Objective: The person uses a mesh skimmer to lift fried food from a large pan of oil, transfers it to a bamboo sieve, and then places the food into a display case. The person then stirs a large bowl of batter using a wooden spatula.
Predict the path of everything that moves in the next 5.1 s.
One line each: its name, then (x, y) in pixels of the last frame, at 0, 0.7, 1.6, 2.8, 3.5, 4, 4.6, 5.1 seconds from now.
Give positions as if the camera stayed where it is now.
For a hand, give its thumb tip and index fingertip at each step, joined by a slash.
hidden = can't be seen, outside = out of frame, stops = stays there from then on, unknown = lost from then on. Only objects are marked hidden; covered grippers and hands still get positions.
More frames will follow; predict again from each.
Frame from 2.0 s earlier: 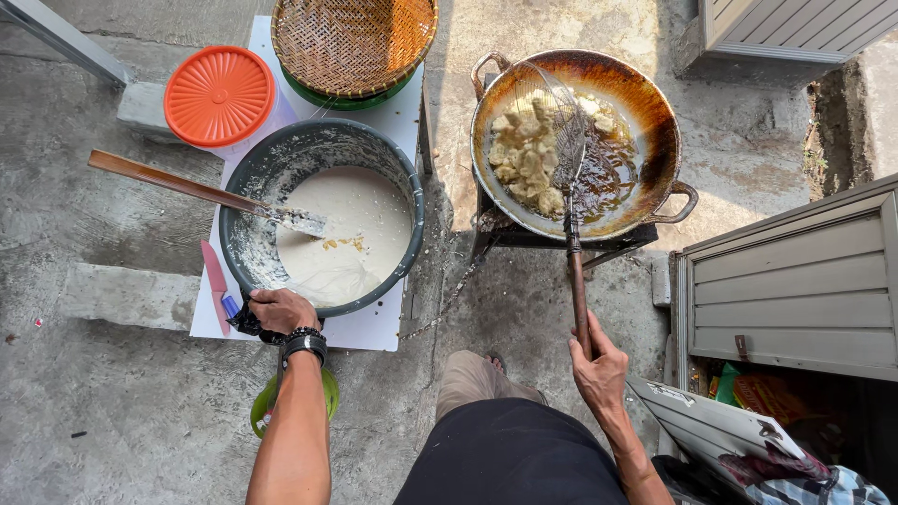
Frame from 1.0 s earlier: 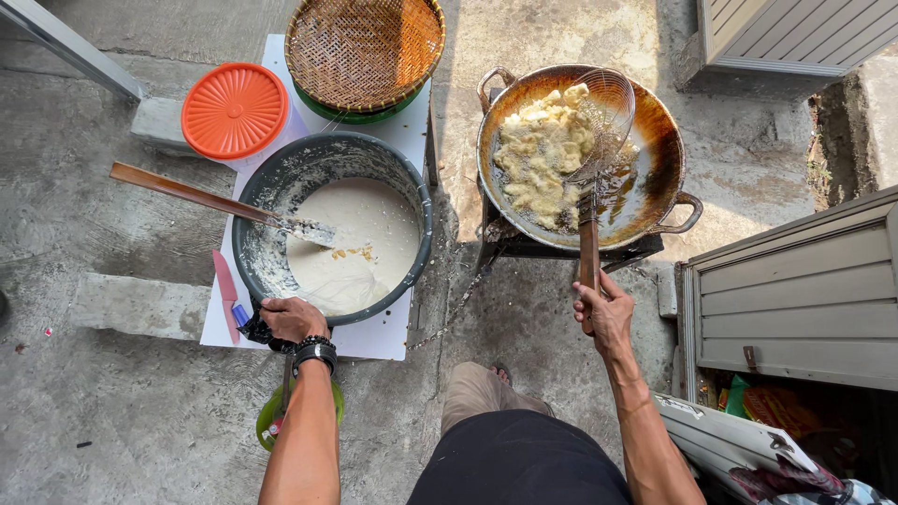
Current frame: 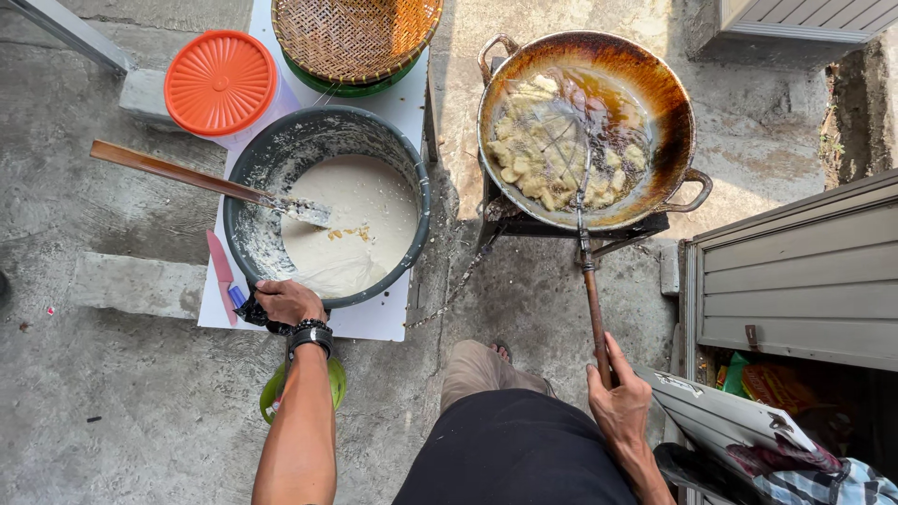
wire mesh skimmer with wooden handle: (582, 236) (622, 173) (619, 189) (621, 167) (602, 220) (572, 208) (569, 208) (564, 204)
right hand: (593, 364)/(611, 328) (606, 297)/(627, 270) (597, 307)/(618, 281) (602, 290)/(622, 262) (595, 338)/(614, 311) (586, 331)/(597, 300) (574, 322)/(587, 293) (577, 314)/(585, 284)

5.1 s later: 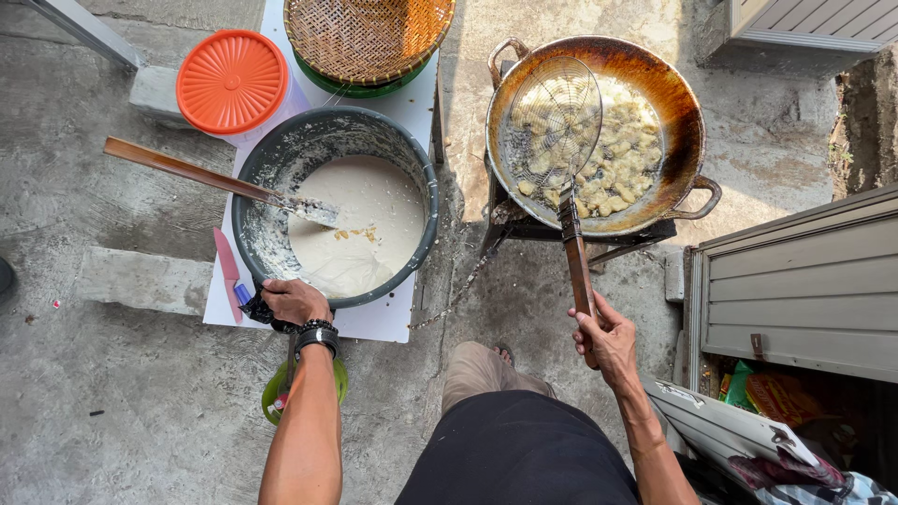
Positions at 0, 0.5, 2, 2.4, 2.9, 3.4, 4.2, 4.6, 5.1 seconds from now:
wire mesh skimmer with wooden handle: (568, 203) (570, 208) (606, 174) (668, 199) (589, 184) (631, 201) (573, 188) (587, 213) (666, 211)
right hand: (580, 315)/(588, 285) (594, 310)/(593, 284) (595, 313)/(604, 288) (633, 296)/(637, 292) (584, 297)/(598, 272) (614, 333)/(634, 304) (571, 291)/(579, 268) (588, 341)/(605, 309) (625, 334)/(646, 309)

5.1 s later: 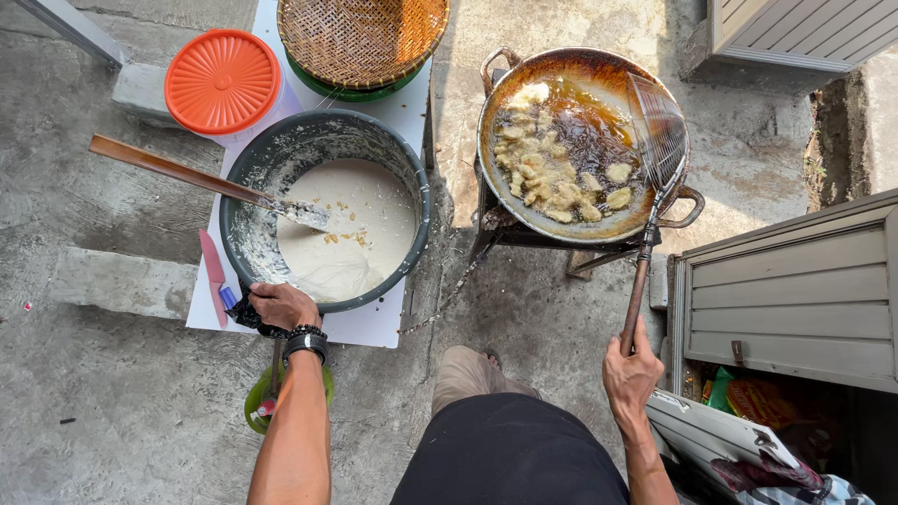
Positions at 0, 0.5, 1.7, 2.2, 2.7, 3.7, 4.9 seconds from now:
wire mesh skimmer with wooden handle: (654, 217) (571, 189) (597, 240) (578, 199) (582, 224) (585, 189) (563, 188)
right hand: (615, 338)/(635, 313) (567, 276)/(571, 256) (577, 317)/(583, 302) (572, 313)/(589, 283) (591, 360)/(608, 328) (580, 287)/(594, 256) (553, 280)/(562, 258)

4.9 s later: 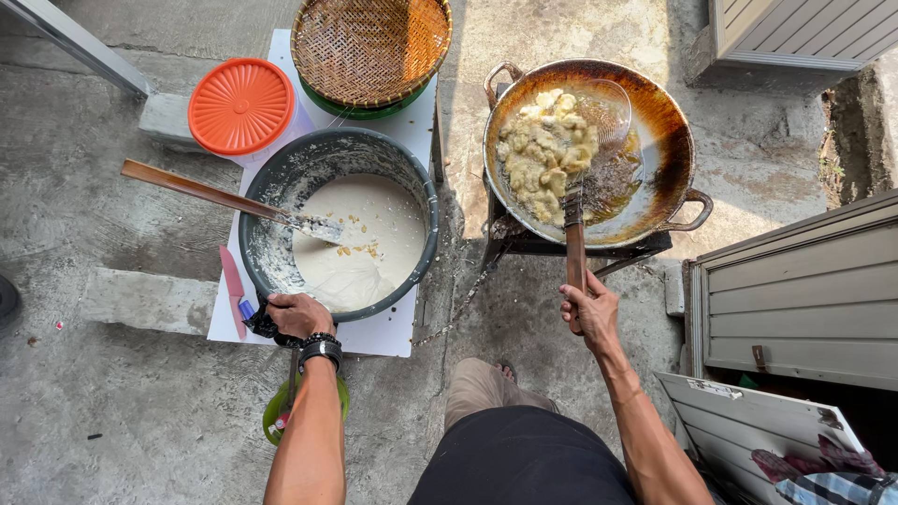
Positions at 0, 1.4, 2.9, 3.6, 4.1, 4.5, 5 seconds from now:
wire mesh skimmer with wooden handle: (574, 199) (579, 204) (578, 209) (594, 222) (624, 239) (603, 213) (579, 225)
right hand: (566, 291)/(575, 268) (573, 289)/(576, 272) (583, 305)/(588, 282) (606, 352)/(622, 320) (606, 320)/(616, 302) (588, 328)/(604, 301) (584, 372)/(602, 339)

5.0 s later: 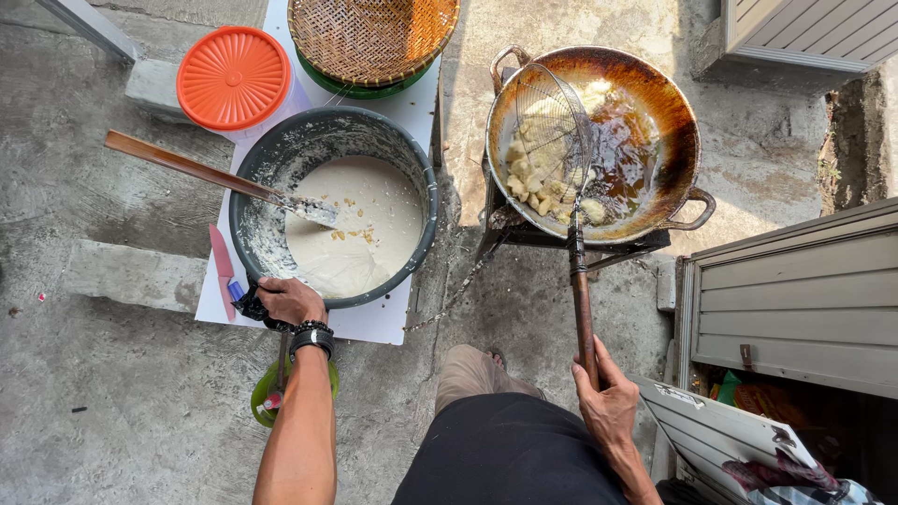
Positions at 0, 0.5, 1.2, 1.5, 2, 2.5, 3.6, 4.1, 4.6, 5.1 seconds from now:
wire mesh skimmer with wooden handle: (577, 217) (647, 220) (581, 213) (570, 222) (666, 197) (585, 194) (576, 208) (593, 188) (569, 207) (593, 195)
right hand: (576, 366)/(595, 333) (607, 340)/(628, 314) (576, 341)/(593, 310) (576, 358)/(591, 326) (627, 316)/(646, 294) (576, 278)/(579, 259) (578, 331)/(593, 302) (583, 309)/(602, 282) (565, 329)/(582, 299) (578, 309)/(598, 284)

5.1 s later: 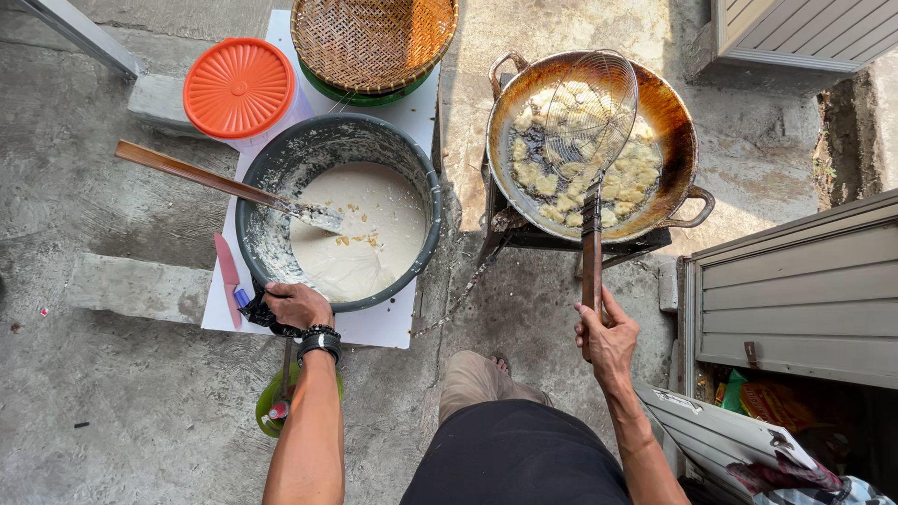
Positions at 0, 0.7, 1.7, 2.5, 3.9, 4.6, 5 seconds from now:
wire mesh skimmer with wooden handle: (592, 196) (568, 196) (593, 227) (618, 203) (655, 178) (670, 168) (662, 180)
right hand: (581, 309)/(600, 283) (569, 299)/(583, 274) (590, 356)/(608, 328) (594, 308)/(614, 285) (629, 290)/(647, 268) (643, 282)/(662, 261) (646, 288)/(664, 267)

